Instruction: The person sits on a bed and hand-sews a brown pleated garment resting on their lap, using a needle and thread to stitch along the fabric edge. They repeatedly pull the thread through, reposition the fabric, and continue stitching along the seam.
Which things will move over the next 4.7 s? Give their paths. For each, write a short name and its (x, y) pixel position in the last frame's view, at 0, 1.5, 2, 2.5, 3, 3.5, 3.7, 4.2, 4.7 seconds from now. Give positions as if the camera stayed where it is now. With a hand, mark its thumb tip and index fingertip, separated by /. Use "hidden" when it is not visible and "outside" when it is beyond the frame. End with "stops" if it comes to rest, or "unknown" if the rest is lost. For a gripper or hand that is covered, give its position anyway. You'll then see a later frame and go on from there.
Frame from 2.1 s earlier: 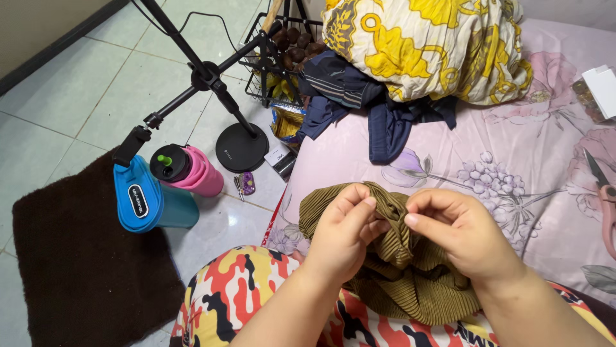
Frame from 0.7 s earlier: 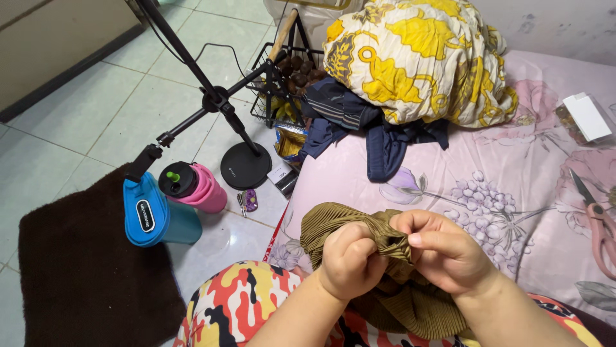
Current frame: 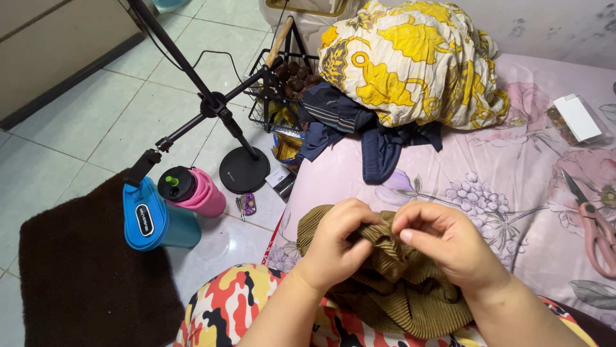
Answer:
left hand: (369, 238)/(380, 220) (367, 224)/(363, 219) (362, 235)/(353, 212) (372, 254)/(374, 246) (374, 250)/(374, 247) (371, 249)/(374, 249) (374, 259)/(375, 256) (350, 241)/(343, 235) (366, 231)/(341, 257)
right hand: (405, 237)/(396, 231) (396, 240)/(406, 214) (379, 268)/(383, 239) (443, 249)/(450, 253) (443, 222)/(438, 226) (403, 266)/(402, 263) (415, 260)/(402, 242) (419, 250)/(424, 240) (435, 225)/(444, 224)

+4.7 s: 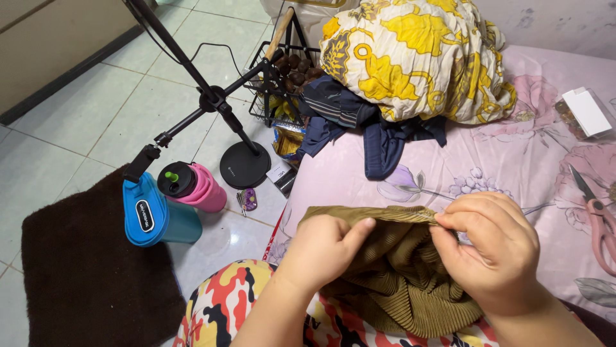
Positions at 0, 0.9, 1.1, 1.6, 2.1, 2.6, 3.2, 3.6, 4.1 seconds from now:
brown pleated garment: (397, 265) (388, 256) (387, 257) (389, 255) (388, 257) stops
sewing needle with thread: hidden (416, 217) (415, 213) (418, 220) (410, 235) (408, 233) (408, 234) (405, 236) (404, 240)
left hand: (367, 226)/(341, 251) (355, 209)/(363, 200) (364, 219)/(375, 207) (378, 227)/(389, 215) (381, 230)/(390, 219) (382, 232)/(391, 221) (383, 235)/(393, 224) (393, 241)/(401, 228) (396, 244)/(405, 236)
right hand: (437, 220)/(446, 219) (420, 246)/(426, 225) (435, 229)/(427, 216) (437, 225)/(433, 216) (421, 238)/(423, 233) (420, 238)/(421, 233) (420, 239)/(422, 234) (418, 243)/(419, 234) (412, 247)/(413, 241)

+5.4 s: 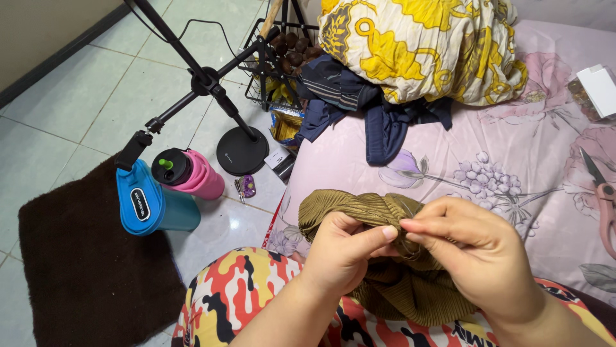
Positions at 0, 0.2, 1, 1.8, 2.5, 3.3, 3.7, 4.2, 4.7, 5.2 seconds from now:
brown pleated garment: (393, 255) (392, 258) (392, 257) (391, 253) (405, 262) (400, 263) (399, 263) (412, 263) (405, 285) (400, 315)
sewing needle with thread: (401, 227) (406, 224) (405, 222) (405, 213) (417, 241) (413, 247) (429, 233) (482, 223) (412, 233) (399, 260)
left hand: (387, 230)/(396, 219) (386, 228)/(394, 221) (376, 216)/(388, 225) (372, 209)/(387, 210) (399, 249)/(408, 243) (389, 241)/(388, 262) (403, 247)/(406, 250) (382, 226)/(387, 226) (384, 231)/(393, 234) (378, 247)/(385, 248)
right hand: (421, 240)/(409, 227) (417, 227)/(421, 220) (423, 229)/(423, 224) (417, 221)/(421, 214) (440, 243)/(432, 244) (423, 261)/(420, 249) (440, 238)/(441, 239) outside (438, 262)/(429, 257) (408, 288)/(409, 281)

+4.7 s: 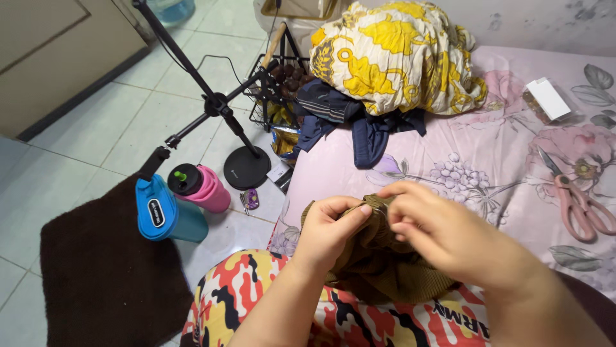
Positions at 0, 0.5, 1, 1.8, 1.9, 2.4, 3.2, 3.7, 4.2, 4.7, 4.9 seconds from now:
brown pleated garment: (383, 251) (380, 278) (396, 261) (383, 252) (377, 251) (373, 243) (378, 246) (386, 240) (401, 228) (386, 232) (380, 238)
sewing needle with thread: (385, 205) (375, 227) (457, 224) (418, 204) (391, 216) (396, 232) (411, 245) (450, 224) (547, 232) (459, 231) (448, 248)
left hand: (364, 209)/(372, 213) (360, 222)/(367, 224) (352, 195)/(357, 196) (354, 206)/(363, 204) (358, 211)/(368, 212) (358, 209)/(357, 217) (361, 220)/(361, 227) (366, 229)/(354, 230) (306, 194)/(311, 194) (352, 215)/(349, 187) (389, 236)/(396, 217)
right hand: (407, 227)/(399, 223) (384, 249)/(384, 245) (502, 206)/(499, 217) (432, 200)/(428, 201) (404, 213)/(402, 217) (403, 227)/(405, 230) (414, 236)/(416, 240) (464, 219)/(466, 229) (568, 203)/(571, 212) (478, 220)/(480, 231) (458, 233)/(460, 245)

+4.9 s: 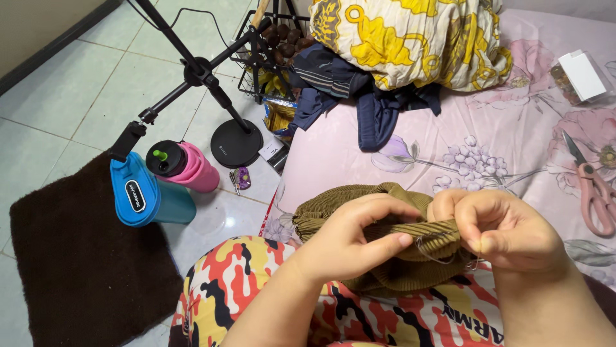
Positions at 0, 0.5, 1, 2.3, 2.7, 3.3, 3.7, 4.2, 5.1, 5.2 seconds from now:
brown pleated garment: (395, 241) (395, 236) (389, 239) (388, 238) (388, 238) (387, 234) (388, 234) (385, 235) stops
sewing needle with thread: (474, 255) (444, 226) (434, 219) (419, 203) (412, 205) (427, 235) (438, 234) (429, 237) (417, 234) (416, 233)
left hand: (406, 241)/(414, 218) (382, 208)/(386, 203) (374, 206)/(379, 210) (375, 205)/(382, 201) (379, 213)/(388, 210) (387, 230)/(394, 231) (390, 238)/(391, 236) (383, 232)/(391, 231) stops
right hand: (489, 242)/(486, 251) (452, 220)/(450, 224) (459, 238)/(460, 242) (441, 208)/(430, 200) (439, 212)/(430, 201) (436, 234)/(432, 237) (445, 234)/(442, 236) (449, 247)/(445, 242) (427, 240)/(426, 244) (428, 238)/(428, 243)

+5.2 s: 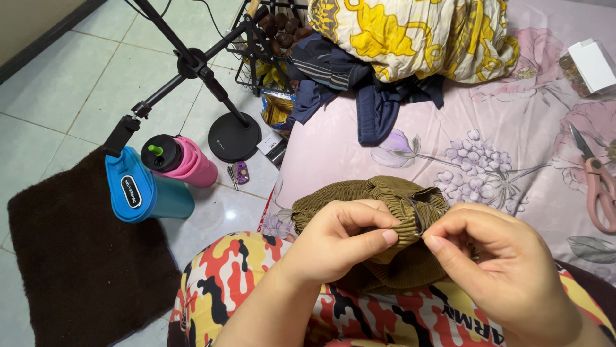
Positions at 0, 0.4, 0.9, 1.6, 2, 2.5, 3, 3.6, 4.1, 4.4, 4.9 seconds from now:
brown pleated garment: (387, 236) (388, 236) (387, 232) (391, 222) (387, 216) (387, 239) (385, 238) (388, 238) (383, 233) (381, 232) (383, 226)
sewing needle with thread: (422, 236) (420, 234) (414, 235) (409, 240) (425, 238) (459, 235) (459, 238) (456, 232) (449, 233) stops
left hand: (389, 238)/(398, 237) (389, 237)/(400, 236) (396, 243)/(394, 239) (394, 249)/(393, 238) (406, 255)/(403, 244) (406, 297)/(426, 299) (406, 293)/(426, 297) (418, 300)/(424, 294) (410, 296)/(415, 283) (407, 284)/(415, 285) (405, 276)/(410, 274)
right hand: (434, 242)/(433, 246) (433, 240)/(431, 244) (422, 243)/(409, 213) (422, 246)/(416, 238) (432, 238)/(436, 232) (447, 273)/(466, 279) (432, 284)/(465, 291) (436, 286)/(466, 290) (439, 268)/(447, 271) (434, 273)/(441, 273) (435, 271)/(438, 266)

